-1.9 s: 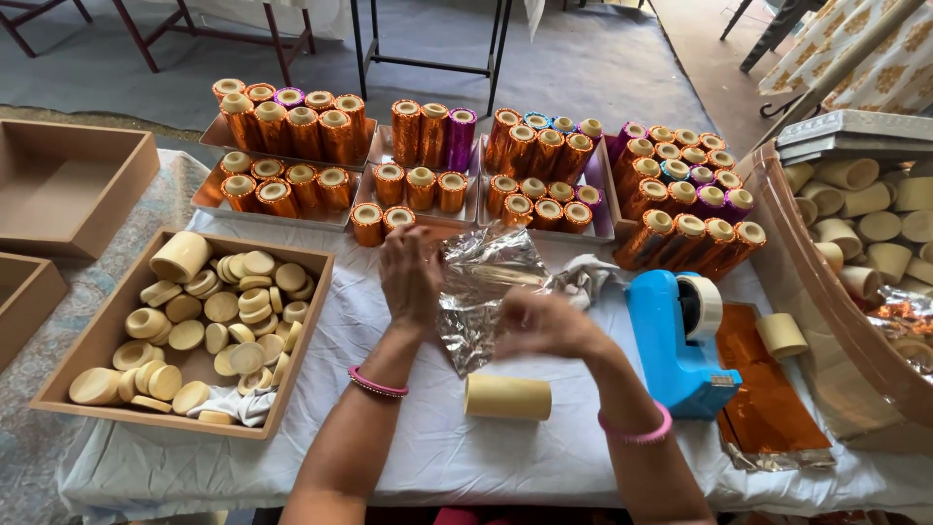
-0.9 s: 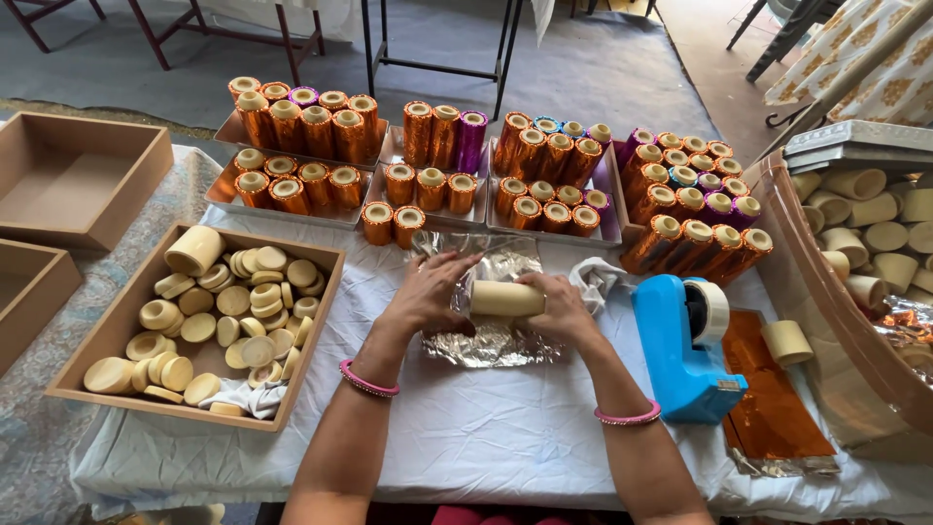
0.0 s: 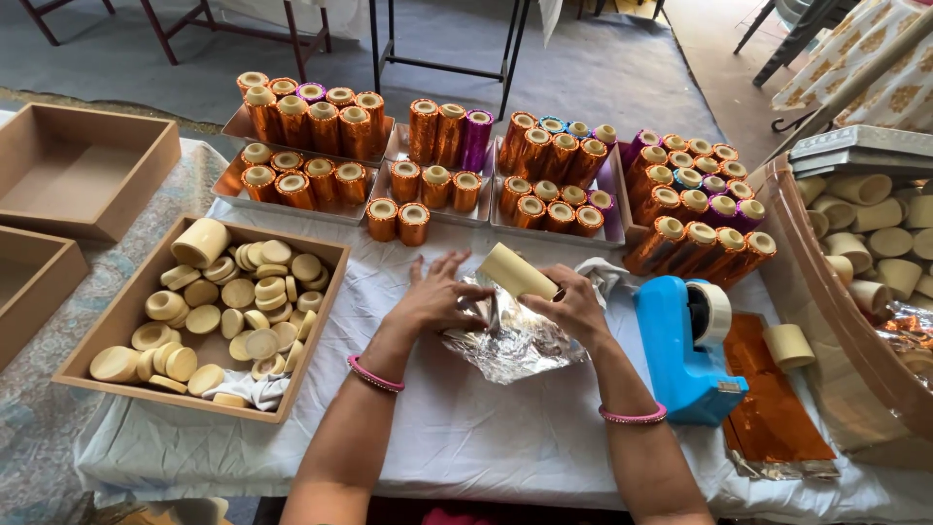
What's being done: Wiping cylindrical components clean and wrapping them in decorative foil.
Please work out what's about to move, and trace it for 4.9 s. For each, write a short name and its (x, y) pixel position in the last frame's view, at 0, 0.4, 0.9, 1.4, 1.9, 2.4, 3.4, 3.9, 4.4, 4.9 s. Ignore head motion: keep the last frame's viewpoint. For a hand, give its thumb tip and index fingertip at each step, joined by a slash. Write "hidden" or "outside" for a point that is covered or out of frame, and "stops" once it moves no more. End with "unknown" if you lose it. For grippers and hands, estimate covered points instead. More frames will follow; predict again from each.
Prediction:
pale wooden cylinder: (518, 274) (499, 294) (494, 299) (495, 297) (495, 305) (497, 311) hidden hidden hidden hidden
orange and silver foil sheet: (513, 332) (496, 317) (491, 323) (491, 323) (491, 323) (501, 288) (499, 291) (501, 287) (495, 287) (501, 301)
left hand: (482, 344)/(492, 294) (475, 326)/(438, 282) (456, 330)/(465, 265) (456, 340)/(464, 269) (471, 324)/(486, 293) (484, 333)/(484, 309) (472, 304)/(482, 288) (477, 294)/(485, 269) (491, 302)/(484, 282) (474, 330)/(486, 290)
right hand: (524, 301)/(531, 280) (514, 315)/(516, 279) (534, 288)/(547, 260) (502, 319)/(498, 276) (497, 372)/(507, 335) (525, 329)/(527, 319) (527, 313)/(529, 299) (499, 325)/(494, 299) (496, 318)/(494, 272) (515, 310)/(516, 295)

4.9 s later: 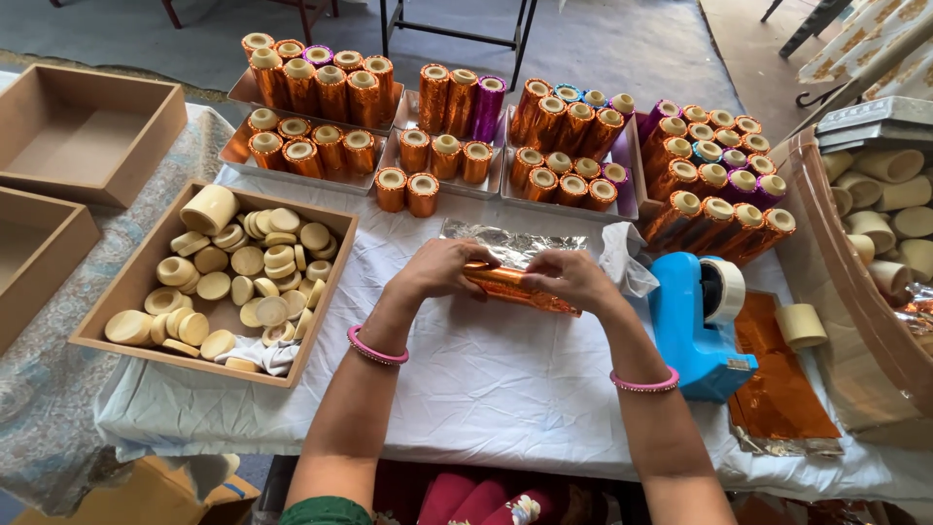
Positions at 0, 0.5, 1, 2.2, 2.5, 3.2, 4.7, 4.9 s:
orange and silver foil sheet: (510, 273) (508, 276) (501, 280) (510, 251) (507, 248) (506, 248) (529, 247) (531, 247)
left hand: (483, 301)/(496, 261) (484, 296)/(483, 265) (487, 291)/(481, 269) (491, 268)/(497, 233) (480, 248)/(493, 228) (493, 261)/(492, 242) (499, 260)/(502, 240) (499, 260)/(502, 240)
right hand: (524, 282)/(526, 268) (516, 307)/(519, 276) (518, 285)/(515, 272) (511, 281)/(520, 225) (505, 274)/(518, 221) (516, 265)/(511, 241) (749, 364)/(772, 348) (759, 375)/(791, 364)

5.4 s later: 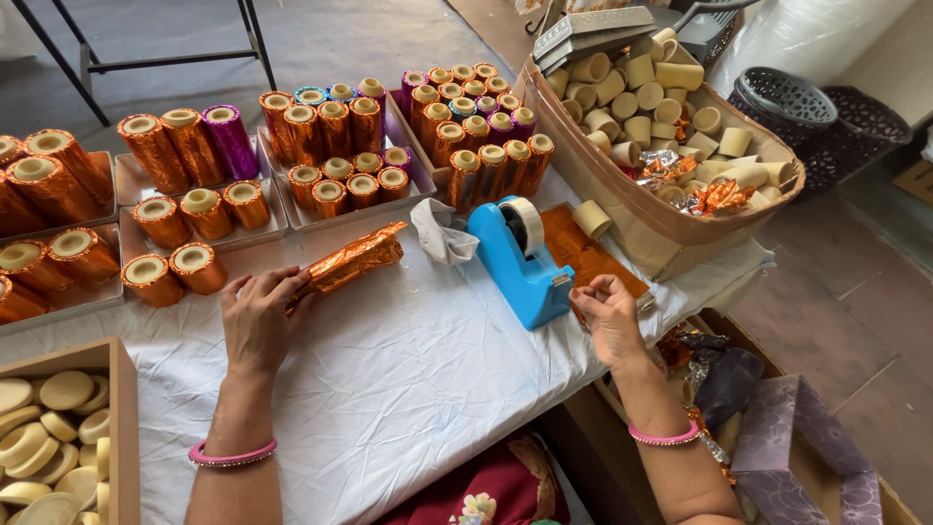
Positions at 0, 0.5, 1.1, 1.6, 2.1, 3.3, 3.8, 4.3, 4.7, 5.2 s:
left hand: (313, 293)/(304, 273) (319, 295)/(311, 267) (310, 299)/(300, 254) (328, 301)/(312, 274) (309, 295)/(305, 275) (311, 289)/(306, 285) (316, 297)/(302, 264) (321, 288)/(305, 250) (323, 284)/(306, 246) (320, 287)/(318, 244)
right hand: (579, 294)/(595, 283) (572, 299)/(588, 293) (326, 293)/(306, 267) (332, 293)/(313, 267) (333, 273)/(338, 236) (327, 278)/(326, 279) (345, 290)/(340, 271) (371, 250)/(321, 264) (365, 261)/(323, 278) (366, 265)/(333, 279)

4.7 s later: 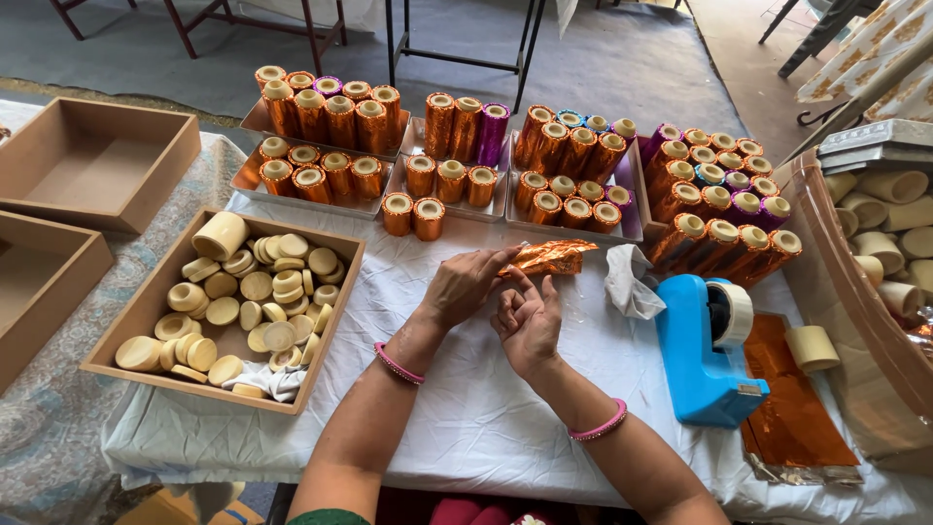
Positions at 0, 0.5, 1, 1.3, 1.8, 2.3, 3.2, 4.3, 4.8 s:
orange and silver foil sheet: (536, 260) (538, 259) (542, 255) (538, 255) (531, 257) (522, 246) (521, 264) (538, 274) (542, 273)
left hand: (508, 277)/(514, 240) (505, 278)/(523, 243) (507, 274)/(517, 239) (507, 274)/(512, 235) (498, 274)/(512, 233) (515, 260)/(439, 199) (523, 286)/(484, 213) (544, 300)/(506, 222) (546, 302)/(510, 226)
right hand: (551, 275)/(509, 272) (549, 278)/(515, 277) (500, 301)/(525, 242) (506, 308)/(513, 255) (517, 286)/(527, 243) (516, 270)/(552, 234) (522, 284)/(536, 266) (559, 257)/(562, 238) (557, 254)/(558, 233)

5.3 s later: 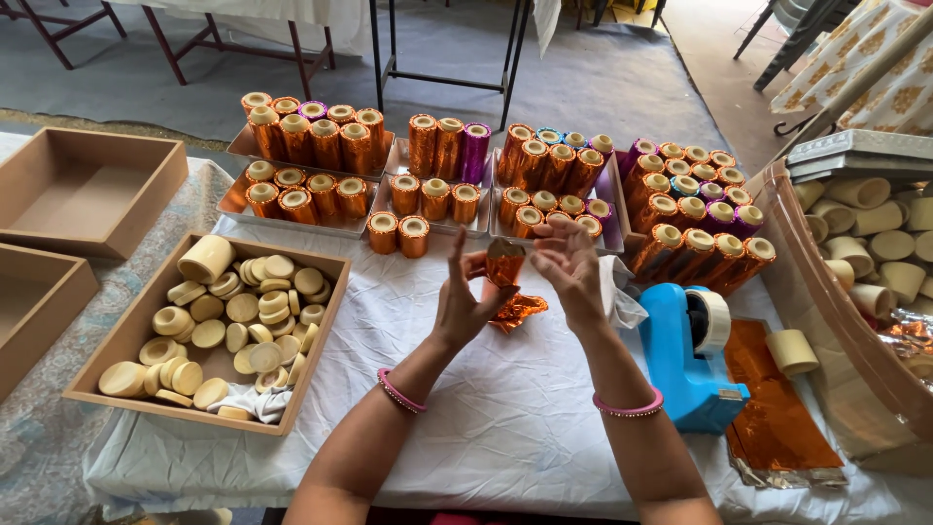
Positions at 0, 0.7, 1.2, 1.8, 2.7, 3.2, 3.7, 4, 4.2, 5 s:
left hand: (518, 293)/(464, 230) (516, 292)/(474, 244) (507, 285)/(466, 241) (510, 289)/(488, 249) (512, 294)/(497, 261) (516, 308)/(510, 273) (516, 299)/(471, 245) (513, 300)/(468, 239) (510, 294)/(471, 238) (523, 309)/(524, 286)
right hand: (534, 257)/(550, 221) (513, 266)/(537, 243) (515, 274)/(515, 265) (519, 273)/(518, 273) (524, 268)/(520, 249) (521, 276)/(514, 258) (515, 287)/(507, 273) (512, 298)/(500, 279) (512, 295)/(501, 276) (531, 285)/(520, 271)

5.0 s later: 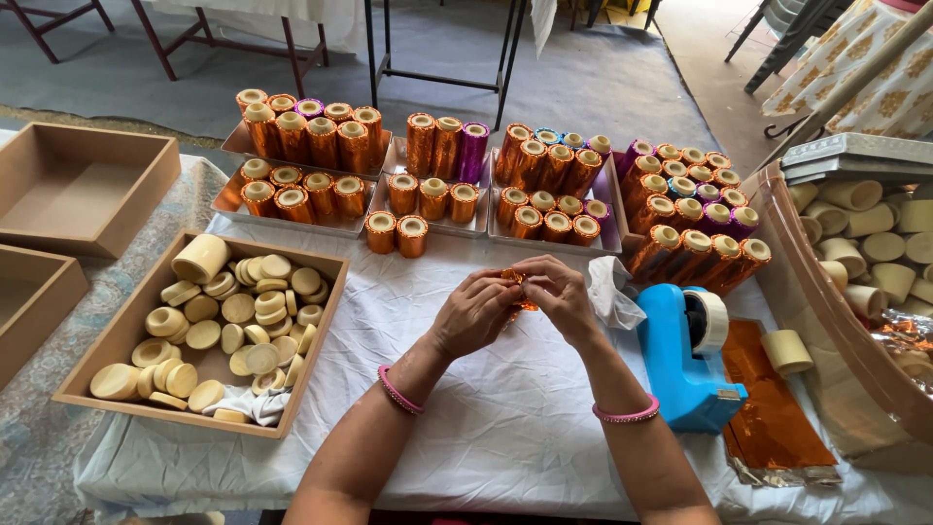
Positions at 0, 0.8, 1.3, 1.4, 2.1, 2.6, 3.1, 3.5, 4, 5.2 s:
orange and silver foil sheet: (516, 289) (507, 293) (504, 297) (504, 297) (510, 293) (508, 288) (513, 282) (519, 283) (510, 277) (520, 253)
left hand: (519, 309)/(520, 287) (504, 302)/(493, 259) (502, 301)/(499, 264) (503, 300)/(502, 267) (512, 302)/(519, 274) (512, 294)/(499, 256) (523, 304)/(534, 276) (524, 302)/(550, 279) (524, 303)/(530, 270) (491, 293)/(475, 234)
right hand: (527, 286)/(516, 271) (528, 284)/(520, 259) (509, 298)/(503, 272) (508, 297)/(503, 273) (527, 282)/(527, 268) (536, 277)/(530, 280) (531, 281)/(533, 292) (533, 291)/(550, 296) (531, 281)/(532, 297) (517, 287)/(515, 266)

